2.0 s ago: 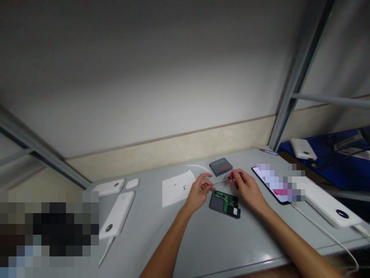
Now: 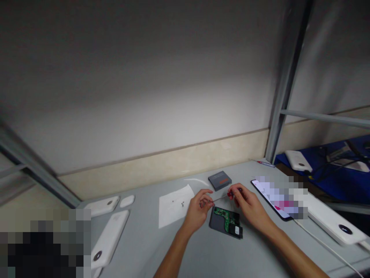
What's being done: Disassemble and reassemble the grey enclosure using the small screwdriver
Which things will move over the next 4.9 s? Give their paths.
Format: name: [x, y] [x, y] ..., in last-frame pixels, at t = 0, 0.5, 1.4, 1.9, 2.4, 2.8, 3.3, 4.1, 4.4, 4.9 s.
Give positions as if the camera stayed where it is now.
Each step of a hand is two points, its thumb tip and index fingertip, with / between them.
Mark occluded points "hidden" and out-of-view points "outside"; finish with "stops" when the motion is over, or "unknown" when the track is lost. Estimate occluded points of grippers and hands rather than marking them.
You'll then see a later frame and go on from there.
small red-handled screwdriver: [228, 195] [228, 195] [230, 189] [233, 190] [231, 191] [230, 192] [229, 193] [219, 194] [222, 194] [222, 192]
left hand: [213, 203]/[213, 194] [210, 203]/[215, 196] [215, 209]/[215, 193] [216, 209]/[217, 202] [218, 209]/[225, 209] [218, 208]/[224, 210] [219, 209]/[224, 210] [221, 210]/[226, 211] [222, 208]/[227, 209] [222, 208]/[228, 203]
right hand: [232, 188]/[229, 196] [231, 190]/[228, 187] [234, 188]/[232, 176] [237, 187]/[234, 177] [233, 190]/[228, 181] [232, 191]/[228, 181] [230, 192]/[226, 182] [221, 193]/[213, 189] [222, 189]/[217, 190] [216, 192]/[218, 197]

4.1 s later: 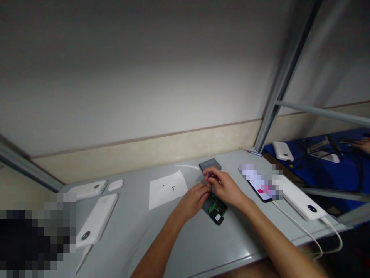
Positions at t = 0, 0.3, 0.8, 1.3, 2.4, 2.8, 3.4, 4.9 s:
small red-handled screwdriver: [209, 180] [211, 180] [211, 178] [209, 179] [213, 178] [204, 171] [208, 169] [186, 175]
enclosure base with green circuit board: [214, 208] [215, 207] [215, 208] [215, 209] [214, 206] [212, 202] [211, 201] [208, 203]
left hand: [209, 194]/[213, 195] [210, 193]/[215, 193] [210, 192]/[216, 188] [212, 191]/[215, 191] [209, 190]/[215, 187] [207, 187]/[210, 185] [206, 188]/[210, 185] [204, 187]/[208, 179]
right hand: [210, 179]/[203, 175] [212, 176]/[206, 176] [205, 178]/[207, 183] [210, 177]/[208, 182] [213, 175]/[209, 179] [197, 172]/[206, 178] [205, 169]/[200, 165] [193, 174]/[194, 172]

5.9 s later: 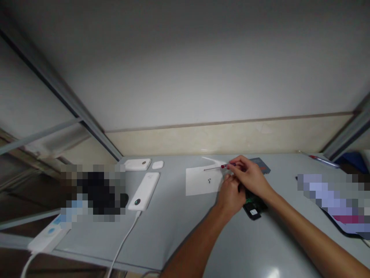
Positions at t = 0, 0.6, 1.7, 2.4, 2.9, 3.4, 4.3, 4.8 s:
small red-handled screwdriver: [223, 167] [264, 162] [258, 167] [255, 166] [257, 164] [278, 166] [264, 177] [262, 176]
left hand: [240, 185]/[248, 179] [242, 179]/[243, 174] [234, 174]/[239, 180] [232, 170]/[235, 176] [231, 167]/[233, 170] [239, 175]/[242, 170] [263, 231]/[249, 193] [259, 226]/[256, 202]
right hand: [227, 165]/[229, 165] [273, 156]/[269, 157] [268, 161]/[263, 162] [260, 165]/[260, 163] [258, 165]/[269, 162] [281, 161]/[284, 159] [261, 174]/[260, 177] [260, 172]/[259, 176]

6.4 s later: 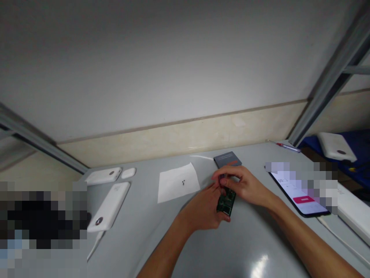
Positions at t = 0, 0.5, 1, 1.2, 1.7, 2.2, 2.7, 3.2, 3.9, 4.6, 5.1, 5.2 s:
small red-handled screwdriver: [222, 180] [221, 182] [222, 182] [219, 184] [219, 186] [221, 187] [219, 185] [219, 186] [217, 187] [223, 175] [203, 180] [203, 180]
left hand: [231, 222]/[229, 200] [232, 220]/[234, 196] [222, 193]/[226, 202] [226, 197]/[223, 199] [227, 196]/[222, 193] [227, 193]/[223, 194] [229, 194]/[224, 194] [230, 195]/[223, 193] [229, 201]/[220, 196] [175, 176]/[182, 175] [177, 180]/[185, 178] [177, 181]/[186, 178]
right hand: [218, 181]/[212, 181] [213, 191]/[218, 188] [219, 178]/[209, 181] [214, 188]/[205, 184] [215, 188]/[213, 190] [220, 185]/[216, 190] [223, 182]/[214, 188] [218, 189]/[218, 189] [216, 189]/[215, 191] [224, 166]/[225, 168] [208, 182]/[211, 182] [208, 182]/[211, 183]

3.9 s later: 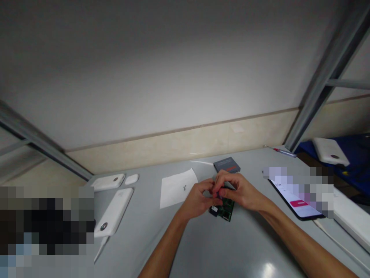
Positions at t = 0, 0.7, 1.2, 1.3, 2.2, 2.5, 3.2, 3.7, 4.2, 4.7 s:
small red-handled screwdriver: [216, 191] [222, 180] [204, 185] [204, 185] [210, 176] [210, 176] [211, 177] [211, 179] [213, 176] [215, 175]
left hand: [227, 203]/[220, 200] [177, 182]/[184, 181] [179, 186]/[187, 184] [179, 186]/[187, 184] [191, 180]/[195, 177] [191, 181]/[193, 176] [192, 179]/[193, 181] [192, 182]/[195, 182] [198, 184]/[202, 187] [204, 185]/[207, 188]
right hand: [215, 192]/[215, 195] [223, 171]/[224, 173] [209, 186]/[211, 187] [209, 186]/[211, 188] [216, 175]/[218, 177] [217, 175]/[219, 177] [218, 175]/[219, 178] [218, 177]/[219, 179] [218, 174]/[218, 170] [218, 173]/[219, 169]

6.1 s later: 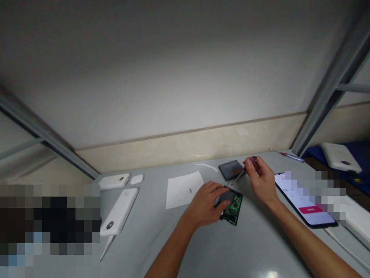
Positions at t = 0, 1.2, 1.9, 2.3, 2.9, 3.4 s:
small red-handled screwdriver: [245, 169] [258, 163] [258, 164] [257, 165] [256, 164] [245, 171]
grey enclosure cover: [232, 170] [233, 168] [209, 245] outside [231, 256] [224, 212]
left hand: [230, 204]/[232, 192] [232, 175]/[228, 162] [217, 244]/[201, 220] outside/[225, 249] [224, 270]/[218, 228] [223, 220]/[217, 195]
right hand: [246, 161]/[244, 167] [264, 152]/[259, 158] [262, 154]/[257, 159] [262, 154]/[257, 159] [261, 154]/[256, 159] [254, 158]/[250, 165]

